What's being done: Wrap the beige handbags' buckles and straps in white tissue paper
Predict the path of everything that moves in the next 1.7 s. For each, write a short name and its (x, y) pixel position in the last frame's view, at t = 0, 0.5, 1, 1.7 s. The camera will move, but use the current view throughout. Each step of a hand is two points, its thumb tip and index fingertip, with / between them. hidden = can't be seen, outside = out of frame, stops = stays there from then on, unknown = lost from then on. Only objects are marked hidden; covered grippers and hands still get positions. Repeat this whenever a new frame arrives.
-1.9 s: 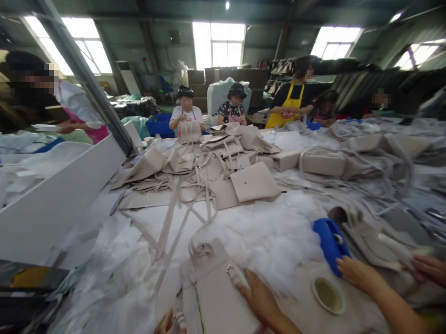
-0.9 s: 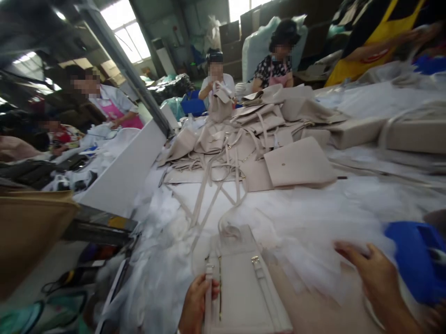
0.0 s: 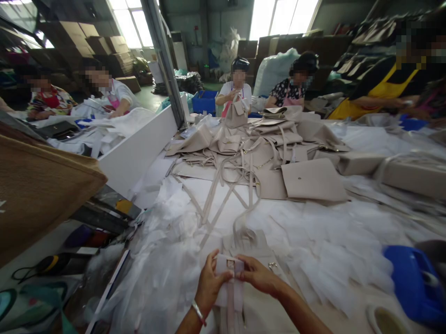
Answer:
white tissue paper piece: (229, 280) (227, 274) (224, 274) (224, 270)
left hand: (232, 273)/(224, 254) (225, 260)/(229, 260) (222, 267)/(226, 265) (232, 270)/(232, 259)
right hand: (238, 279)/(234, 273) (230, 262)/(231, 264) (232, 263)/(230, 259) (235, 261)/(234, 260)

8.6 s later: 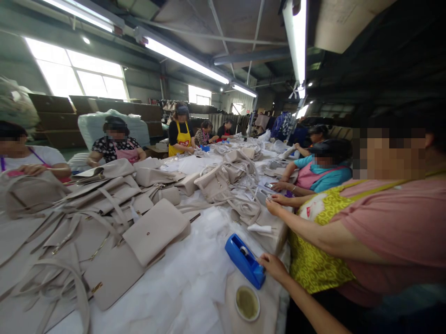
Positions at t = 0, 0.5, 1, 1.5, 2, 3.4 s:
strip of clear tape: hidden (265, 268) outside outside hidden hidden
right hand: (259, 259)/(262, 265) (266, 273)/(271, 276) outside outside outside outside

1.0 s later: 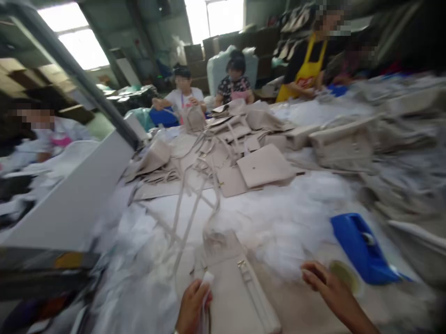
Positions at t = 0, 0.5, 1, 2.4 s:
beige handbag with buckled straps: (229, 292) (214, 306) (211, 303) (208, 303)
white tissue paper piece: (207, 281) (194, 289) (195, 290) (180, 305)
strip of clear tape: (304, 269) (198, 287) hidden hidden
left hand: (213, 278)/(212, 287) (201, 287)/(202, 295) (198, 292)/(201, 297) (180, 283)/(192, 288)
right hand: (301, 273)/(298, 272) (205, 288)/(202, 294) (206, 290)/(203, 276) (198, 286)/(197, 282)

